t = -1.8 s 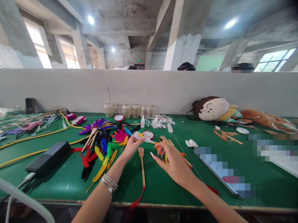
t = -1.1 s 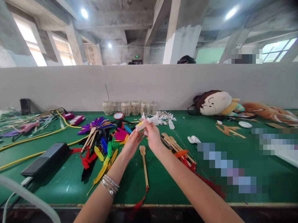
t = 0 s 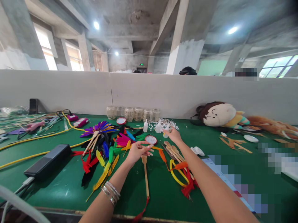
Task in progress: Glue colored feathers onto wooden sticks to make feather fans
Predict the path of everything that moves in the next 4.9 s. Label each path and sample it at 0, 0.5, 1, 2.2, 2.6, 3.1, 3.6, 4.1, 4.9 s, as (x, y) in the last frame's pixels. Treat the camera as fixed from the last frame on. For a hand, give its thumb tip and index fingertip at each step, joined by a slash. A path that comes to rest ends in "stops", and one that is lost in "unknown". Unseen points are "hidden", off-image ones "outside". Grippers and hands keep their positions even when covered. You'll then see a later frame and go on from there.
bunch of magenta feathers: (123, 140) (123, 140) (123, 140) (123, 140) (123, 140) (126, 141) (127, 140) (127, 139) (133, 124)
bunch of yellow feathers: (127, 146) (127, 146) (131, 149) (134, 128) (135, 133) hidden hidden hidden hidden
light blue feather: (131, 135) (131, 135) (131, 135) hidden hidden hidden hidden hidden (111, 133)
left hand: (152, 146)/(150, 144) (127, 133)/(127, 130) (119, 135)/(117, 128) (108, 132)/(110, 129) (104, 134)/(105, 132) (116, 132)/(116, 130) (129, 136)/(129, 134) (129, 138)/(126, 135) (131, 139)/(129, 132)
right hand: (163, 129)/(168, 127) (167, 134)/(164, 136) (132, 149)/(129, 143) (133, 126)/(129, 125) (120, 135)/(118, 134) (128, 144)/(126, 138) (130, 137)/(130, 136) (131, 138)/(129, 139) (131, 124)/(131, 127)

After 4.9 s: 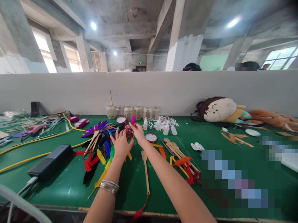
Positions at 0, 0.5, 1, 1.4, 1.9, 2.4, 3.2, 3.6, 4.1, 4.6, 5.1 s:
bunch of magenta feathers: (132, 123) (131, 122) (134, 123) (121, 128) (126, 131) (122, 136) (130, 135) (129, 133) (130, 135) (135, 137) (130, 139)
light blue feather: (111, 133) (105, 134) (104, 134) (102, 135) (102, 135) hidden hidden hidden hidden hidden hidden
left hand: (130, 137)/(129, 130) (124, 135)/(124, 136) (121, 132)/(121, 135) (115, 134)/(117, 133) (116, 131)/(115, 133) (114, 128)/(114, 129) (111, 130)/(113, 130) (122, 130)/(123, 128) (109, 127)/(116, 129) (115, 130)/(114, 127) (111, 133)/(110, 128)
right hand: (130, 123)/(131, 126) (128, 122)/(129, 125) (132, 124)/(130, 124) (118, 132)/(118, 135) (125, 131)/(124, 135) (122, 133)/(123, 138) (130, 135)/(129, 140) (128, 134)/(125, 139) (130, 138)/(129, 144) (132, 136)/(132, 137) (130, 144)/(131, 140)

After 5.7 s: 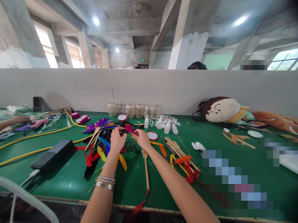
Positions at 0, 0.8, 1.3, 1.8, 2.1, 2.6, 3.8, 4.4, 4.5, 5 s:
bunch of magenta feathers: (134, 132) (139, 126) (160, 128) (171, 138) (174, 140) (175, 139) (175, 140) (173, 140) stops
left hand: (124, 133)/(124, 128) (133, 135)/(133, 135) (121, 131)/(121, 129) (131, 168)/(131, 154) (120, 171)/(126, 161) (130, 163)/(134, 152) (120, 165)/(114, 160) (108, 169)/(99, 168) (107, 177)/(98, 177) (106, 168)/(109, 165)
right hand: (132, 134)/(133, 135) (134, 126)/(136, 131) (154, 131)/(153, 134) (165, 141)/(164, 143) (168, 143)/(166, 145) (168, 142)/(169, 146) (167, 142)/(167, 148) (166, 144)/(165, 149) stops

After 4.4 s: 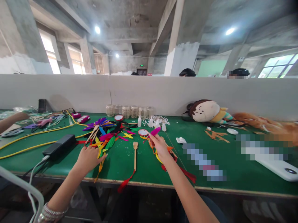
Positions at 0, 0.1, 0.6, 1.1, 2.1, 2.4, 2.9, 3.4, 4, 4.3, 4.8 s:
bunch of magenta feathers: (155, 131) (155, 131) (155, 132) (154, 132) (146, 136) (146, 136) (145, 136) (141, 135) (152, 132) stops
left hand: (105, 155)/(97, 154) (103, 160)/(96, 161) (103, 155)/(105, 153) (101, 162)/(99, 159) (141, 146)/(140, 151) (140, 146)/(138, 152) (139, 146)/(140, 148) (137, 150)/(138, 152) (146, 162)/(147, 171) (162, 181)/(153, 198) (168, 195)/(162, 201)
right hand: (149, 134)/(150, 139) (149, 134)/(149, 139) (148, 135)/(149, 139) (148, 135)/(149, 139) (141, 139)/(141, 143) (141, 139)/(141, 142) (139, 140)/(139, 139) (137, 141)/(136, 142) (146, 136)/(147, 136) stops

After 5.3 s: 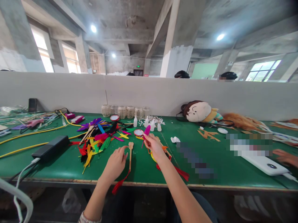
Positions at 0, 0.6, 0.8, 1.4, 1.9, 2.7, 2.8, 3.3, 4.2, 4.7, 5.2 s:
wooden stick with red tassel: (130, 156) (130, 156) (130, 156) (130, 156) (130, 156) (130, 156) (130, 156) (131, 156) (132, 150) (131, 150) (132, 155)
bunch of magenta feathers: (147, 131) (145, 132) (144, 133) (145, 133) (146, 133) (145, 133) (145, 133) (146, 133) (149, 133) (155, 132) (155, 130)
left hand: (127, 153)/(128, 147) (124, 146)/(119, 145) (124, 145)/(122, 147) (126, 146)/(123, 147) (125, 146)/(123, 148) (139, 162)/(140, 157) (133, 155)/(133, 154) (133, 151)/(132, 151) (132, 152)/(131, 157) (134, 153)/(132, 151) (137, 156)/(135, 156)
right hand: (144, 135)/(147, 140) (142, 136)/(142, 139) (141, 136)/(142, 140) (141, 136)/(142, 139) (142, 136)/(142, 140) (142, 136)/(142, 140) (142, 136)/(142, 140) (143, 136)/(144, 141) (145, 134)/(146, 140) (149, 132)/(148, 137) (151, 130)/(147, 133)

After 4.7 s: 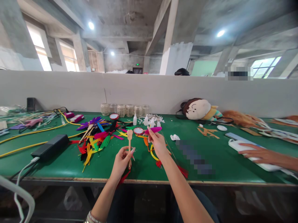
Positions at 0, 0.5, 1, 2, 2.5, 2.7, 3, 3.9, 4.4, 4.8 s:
wooden stick with red tassel: (130, 147) (132, 151) (133, 151) (131, 144) (134, 145) (133, 146) (129, 147) (125, 146) (129, 153) (130, 154)
bunch of magenta feathers: (155, 130) (155, 127) (155, 129) (140, 138) (142, 140) (143, 141) (143, 139) (146, 141) (149, 143) (152, 137)
left hand: (134, 151)/(131, 149) (137, 154)/(134, 154) (137, 155)/(135, 154) (140, 145)/(138, 146) (139, 143)/(139, 142) (136, 143)/(138, 145) (133, 141)/(135, 142) (131, 147)/(132, 150) (131, 154)/(134, 158) (133, 156)/(133, 161)
right hand: (149, 129)/(147, 135) (150, 128)/(147, 131) (149, 128)/(146, 130) (140, 134)/(132, 129) unknown

